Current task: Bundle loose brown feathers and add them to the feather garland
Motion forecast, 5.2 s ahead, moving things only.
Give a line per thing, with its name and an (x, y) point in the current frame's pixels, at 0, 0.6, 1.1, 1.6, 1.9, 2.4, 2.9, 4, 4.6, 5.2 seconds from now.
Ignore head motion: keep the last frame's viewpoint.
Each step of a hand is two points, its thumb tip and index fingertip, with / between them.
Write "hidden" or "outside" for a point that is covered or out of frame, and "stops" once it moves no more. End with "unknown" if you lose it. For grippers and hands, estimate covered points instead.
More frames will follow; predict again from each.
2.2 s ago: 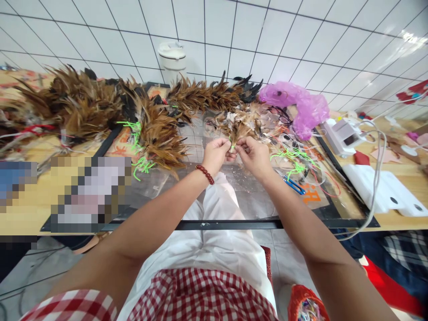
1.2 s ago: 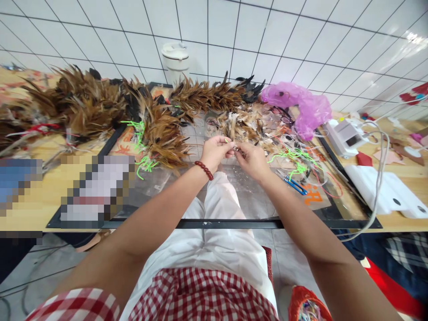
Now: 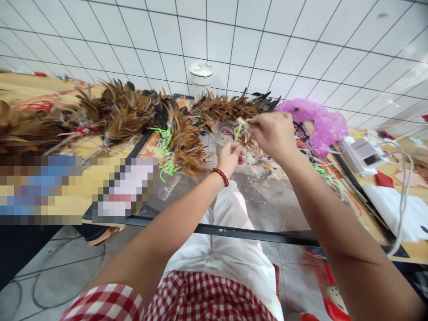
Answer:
feather bundle with green tie: (245, 128) (182, 124) hidden hidden hidden hidden hidden hidden hidden hidden
right hand: (248, 128)/(245, 130) (192, 127)/(185, 130) (266, 156)/(264, 155) (259, 162)/(258, 160) (259, 160)/(257, 160) (257, 162)/(254, 161) (269, 156)/(267, 156) (259, 158)/(251, 151) (253, 156)/(253, 165) (257, 152)/(254, 150)

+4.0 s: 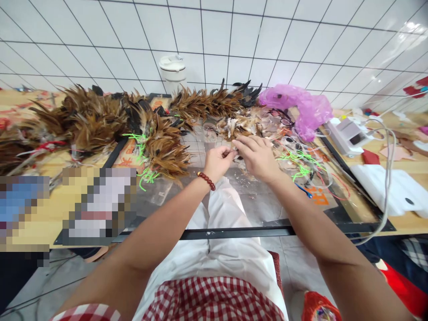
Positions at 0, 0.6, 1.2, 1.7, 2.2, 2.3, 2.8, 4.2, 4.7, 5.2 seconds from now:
left hand: (237, 153)/(236, 156) (236, 146)/(236, 147) (240, 152)/(239, 148) (240, 148)/(238, 150) (243, 149)/(241, 157) (244, 151)/(242, 158) (239, 146)/(239, 146) (230, 139)/(228, 141) (236, 143)/(233, 146) (242, 148)/(239, 152)
right hand: (243, 153)/(234, 146) (236, 151)/(238, 160) (239, 146)/(237, 144) (246, 141)/(248, 146) (240, 149)/(239, 146) (239, 150)/(238, 149) (247, 140)/(247, 146) (236, 151)/(238, 154) (236, 147)/(238, 143) (240, 145)/(239, 147)

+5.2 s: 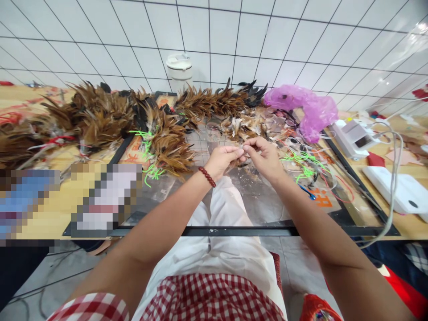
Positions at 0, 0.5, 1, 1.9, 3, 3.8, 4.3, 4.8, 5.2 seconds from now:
small bunch of brown feathers: (241, 154) (219, 145) (224, 149) (221, 143) (239, 153) (236, 154) (241, 154) (236, 153) (232, 151)
left hand: (247, 148)/(244, 151) (222, 132)/(220, 138) (229, 137)/(228, 140) (224, 133)/(224, 140) (244, 149)/(240, 154) (240, 146)/(237, 152) (247, 148)/(242, 154) (243, 144)/(238, 151) (240, 142)/(236, 147)
right hand: (246, 145)/(244, 146) (234, 158)/(231, 152) (230, 162)/(228, 147) (249, 152)/(243, 149) (248, 149)/(244, 151) (246, 147)/(249, 142) (246, 145)/(251, 140) (254, 143)/(252, 138) (242, 154)/(233, 155)

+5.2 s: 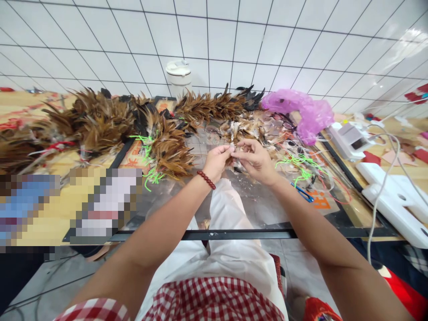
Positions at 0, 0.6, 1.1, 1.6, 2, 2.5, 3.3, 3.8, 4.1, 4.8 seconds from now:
small bunch of brown feathers: (231, 154) (239, 156) (237, 157) (242, 156) (243, 159) (234, 154) (231, 151) (231, 155) (215, 145) (237, 153)
left hand: (239, 146)/(234, 151) (242, 150)/(239, 150) (241, 152)/(238, 151) (247, 154)/(244, 158) (251, 156)/(247, 161) (239, 147)/(238, 154) (236, 143)/(235, 150) (235, 142)/(233, 150) (215, 135)/(216, 143) (240, 150)/(239, 157)
right hand: (241, 158)/(232, 158) (238, 155)/(244, 162) (236, 158)/(236, 161) (243, 150)/(240, 149) (244, 152)/(246, 154) (251, 155)/(246, 156) (245, 152)/(244, 155) (237, 158)/(238, 161) (234, 163)/(236, 163) (250, 147)/(247, 146)

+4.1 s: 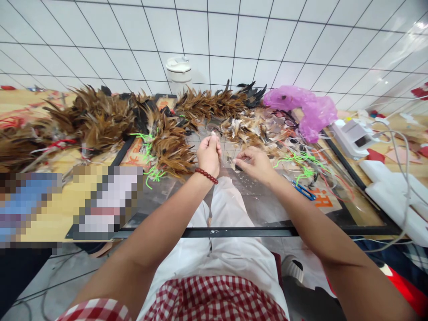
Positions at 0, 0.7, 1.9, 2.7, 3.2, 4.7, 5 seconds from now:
small bunch of brown feathers: (216, 143) (238, 151) (241, 156) (242, 154) (243, 155) (239, 149) (238, 150)
left hand: (216, 132)/(217, 140) (241, 147)/(240, 154) (246, 150)/(243, 155) (248, 149)/(244, 155) (251, 152)/(247, 159) (245, 146)/(244, 147) (244, 144)/(241, 149)
right hand: (235, 161)/(237, 161) (251, 144)/(248, 143) (245, 150)/(246, 155) (247, 151)/(238, 144) (247, 150)/(243, 151) (239, 151)/(243, 154) (241, 149)/(243, 147)

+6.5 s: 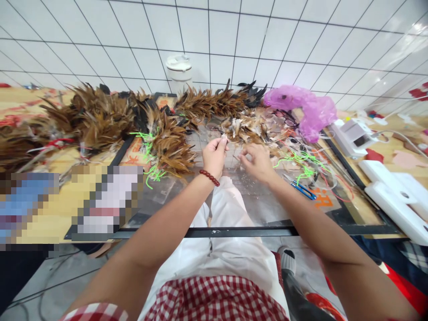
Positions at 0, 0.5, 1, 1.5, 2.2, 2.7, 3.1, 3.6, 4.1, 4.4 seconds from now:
small bunch of brown feathers: (224, 144) (234, 151) (234, 150) (231, 149) (236, 149) (237, 150) (246, 154) (246, 154) (224, 143) (227, 144)
left hand: (228, 136)/(229, 142) (240, 141)/(238, 147) (239, 142)/(239, 147) (234, 140)/(235, 146) (240, 142)/(239, 145) (241, 144)/(240, 150) (253, 150)/(248, 159) (252, 150)/(249, 157) (228, 134)/(229, 139) (230, 136)/(232, 142)
right hand: (240, 156)/(240, 159) (241, 151)/(240, 154) (247, 144)/(245, 144) (241, 158)/(236, 156) (241, 147)/(242, 153) (240, 149)/(242, 150) (249, 150)/(243, 146) (250, 143)/(249, 148) (262, 179)/(264, 181) (259, 155)/(255, 156)

